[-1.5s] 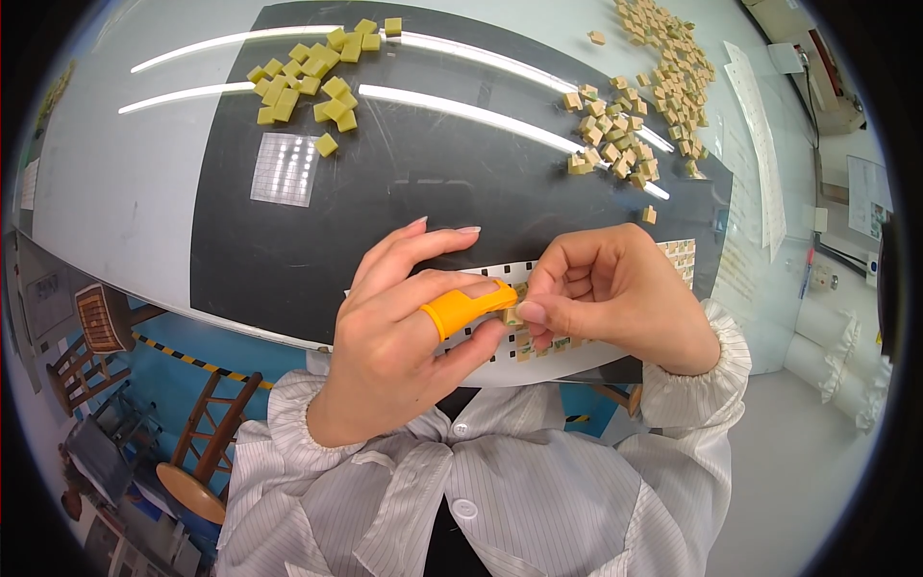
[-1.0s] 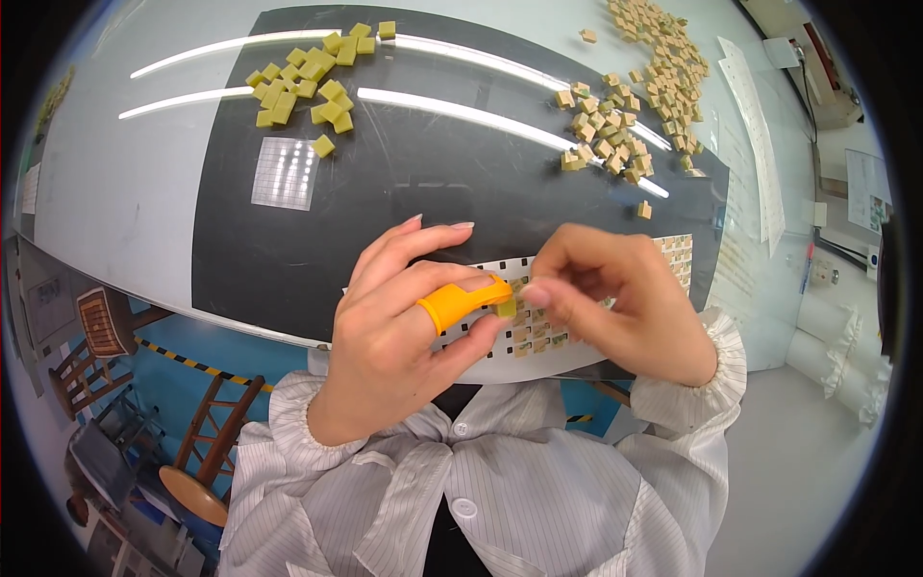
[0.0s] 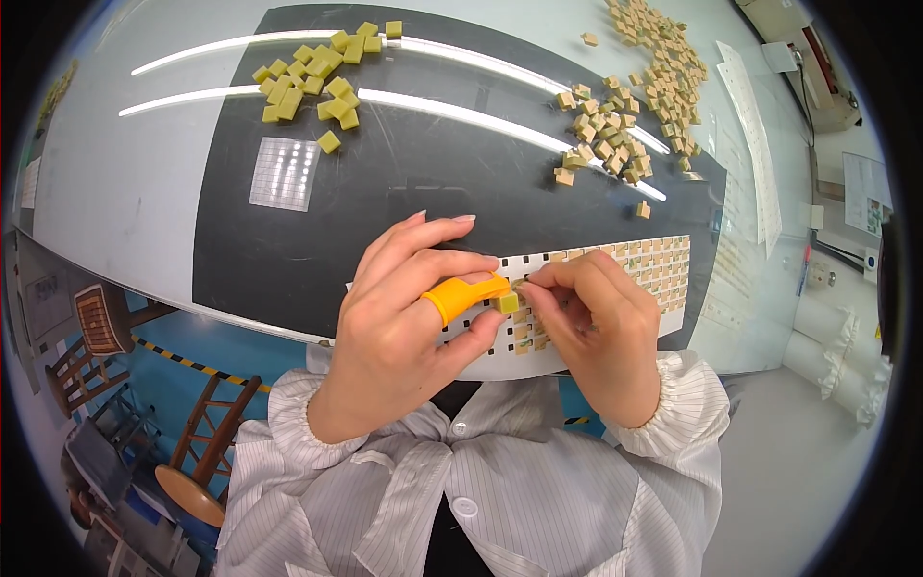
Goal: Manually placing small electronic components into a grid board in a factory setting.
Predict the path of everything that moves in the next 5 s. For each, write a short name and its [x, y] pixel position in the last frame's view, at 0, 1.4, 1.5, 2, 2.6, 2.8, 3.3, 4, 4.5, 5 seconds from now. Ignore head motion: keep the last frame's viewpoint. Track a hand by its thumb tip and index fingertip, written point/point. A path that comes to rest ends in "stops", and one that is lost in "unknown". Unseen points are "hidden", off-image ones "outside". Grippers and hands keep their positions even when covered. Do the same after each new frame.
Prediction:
right hand: [530, 298]/[543, 285] [515, 305]/[531, 309] [516, 304]/[531, 308] [510, 297]/[532, 282] [515, 310]/[532, 301] [520, 304]/[534, 294] [549, 291]/[558, 276] [550, 298]/[564, 293] [520, 309]/[530, 311] [521, 308]/[531, 310]

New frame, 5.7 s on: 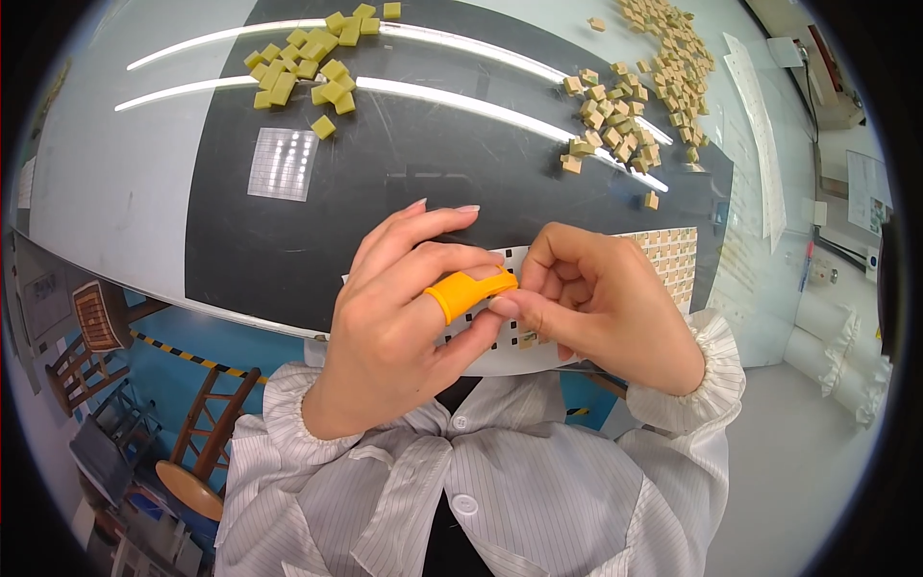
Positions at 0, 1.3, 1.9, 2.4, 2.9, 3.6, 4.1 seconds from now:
right hand: [507, 303]/[535, 301] [534, 306]/[553, 297] [522, 295]/[532, 298] [521, 292]/[529, 298] [507, 305]/[530, 299] [527, 307]/[537, 297] [521, 321]/[524, 290]

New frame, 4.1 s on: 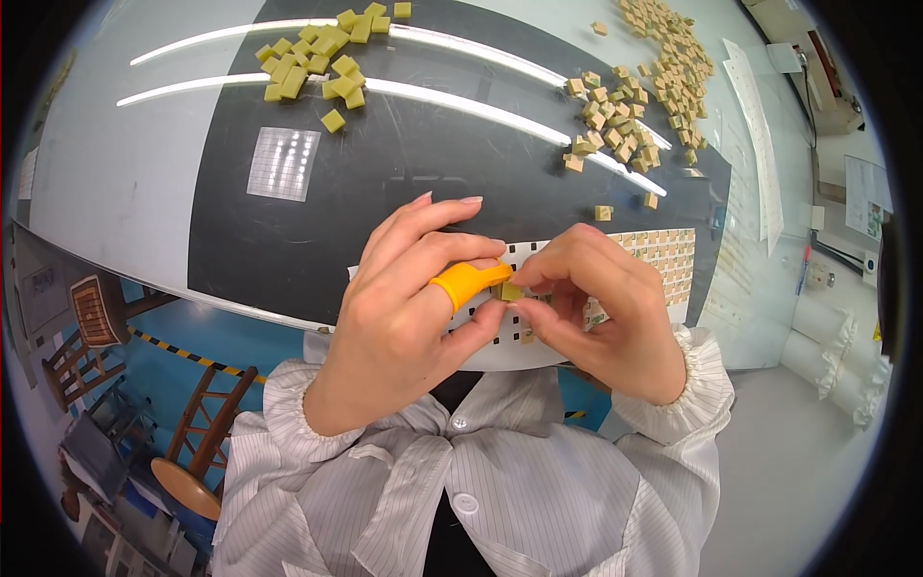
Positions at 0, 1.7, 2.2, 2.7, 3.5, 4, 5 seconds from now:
small olive cube with tan sticker: [512, 291] [509, 294] [508, 294] [507, 294] [577, 231] [615, 196] [560, 116]
small olive cube: hidden hidden hidden hidden [506, 290] [510, 269] [519, 285]
pile of tan-stickered cubes: [614, 118] [614, 118] [614, 118] [614, 118] [614, 118] [614, 118] [621, 70]
right hand: [521, 316]/[525, 285] [526, 287]/[534, 300] [520, 292]/[535, 299] [516, 293]/[533, 297] [557, 257]/[569, 262] [611, 191]/[606, 183] [597, 100]/[569, 49]

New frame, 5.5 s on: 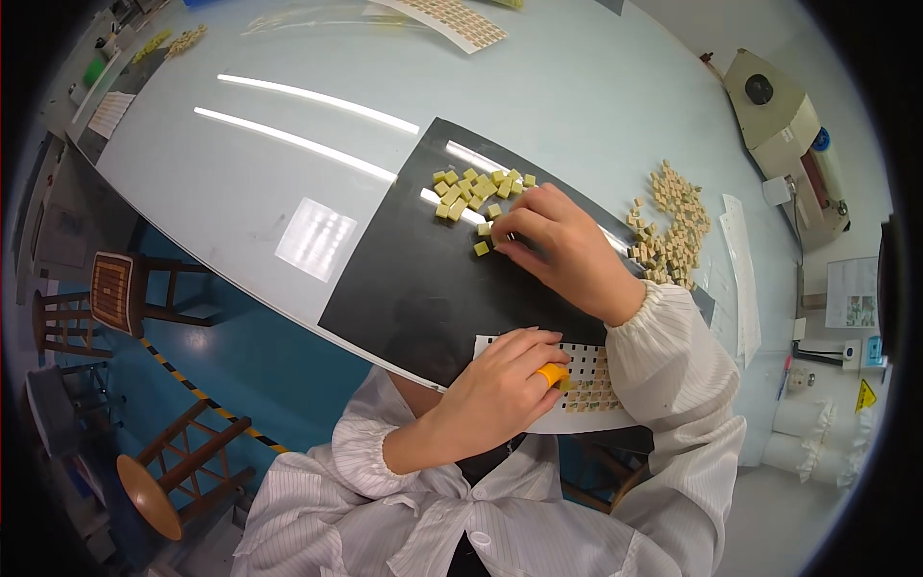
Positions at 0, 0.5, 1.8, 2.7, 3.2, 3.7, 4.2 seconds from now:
small olive cube: hidden [500, 211] [569, 303] [560, 399] stops
left hand: [553, 393]/[561, 368] [554, 394]/[562, 369] [549, 395]/[554, 375] [536, 402]/[544, 382] [545, 411]/[550, 386] stops
right hand: [511, 246]/[498, 228] [504, 217]/[505, 200] [575, 311]/[579, 289] [563, 411]/[568, 393] [592, 400]/[602, 380] [574, 397]/[582, 384] [571, 397]/[584, 389]

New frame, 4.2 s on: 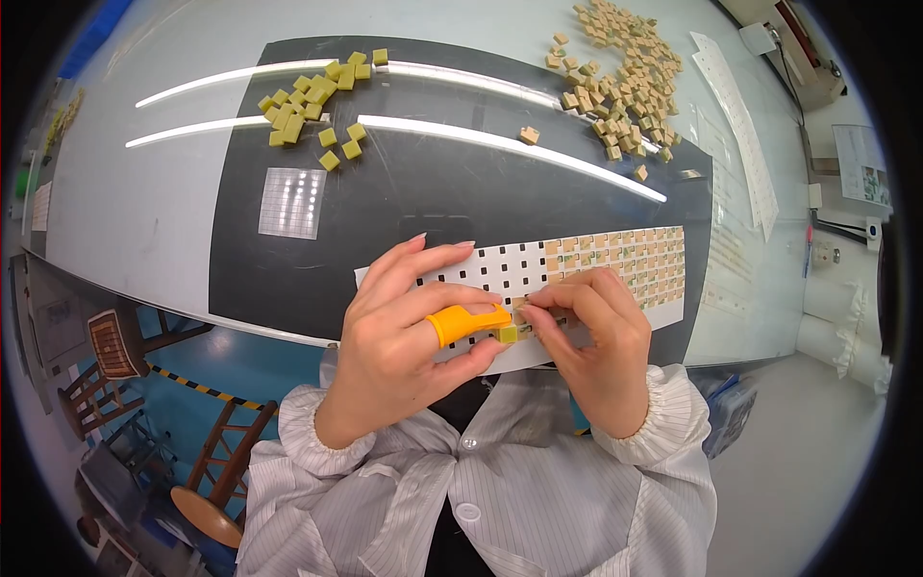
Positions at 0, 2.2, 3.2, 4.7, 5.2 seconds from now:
right hand: [531, 315]/[544, 303] [524, 336]/[532, 339] [517, 330]/[536, 318] [550, 308]/[560, 296] [543, 320]/[553, 318]

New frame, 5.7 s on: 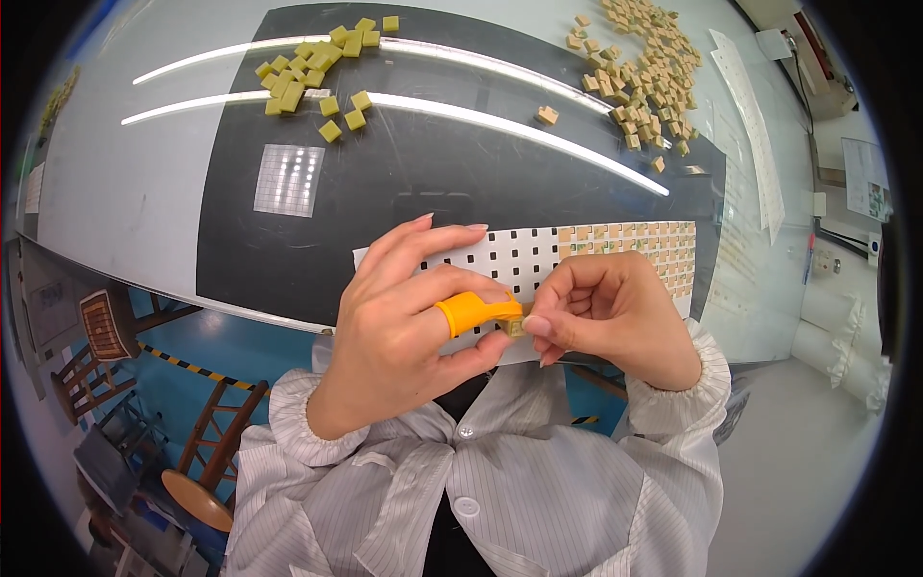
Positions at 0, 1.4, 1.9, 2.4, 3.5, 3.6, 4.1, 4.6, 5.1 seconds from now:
small olive cube: [515, 327] hidden [601, 178] stops
right hand: [530, 327]/[539, 327] [551, 308]/[559, 295] [540, 326]/[548, 308] [540, 315]/[554, 311] unknown

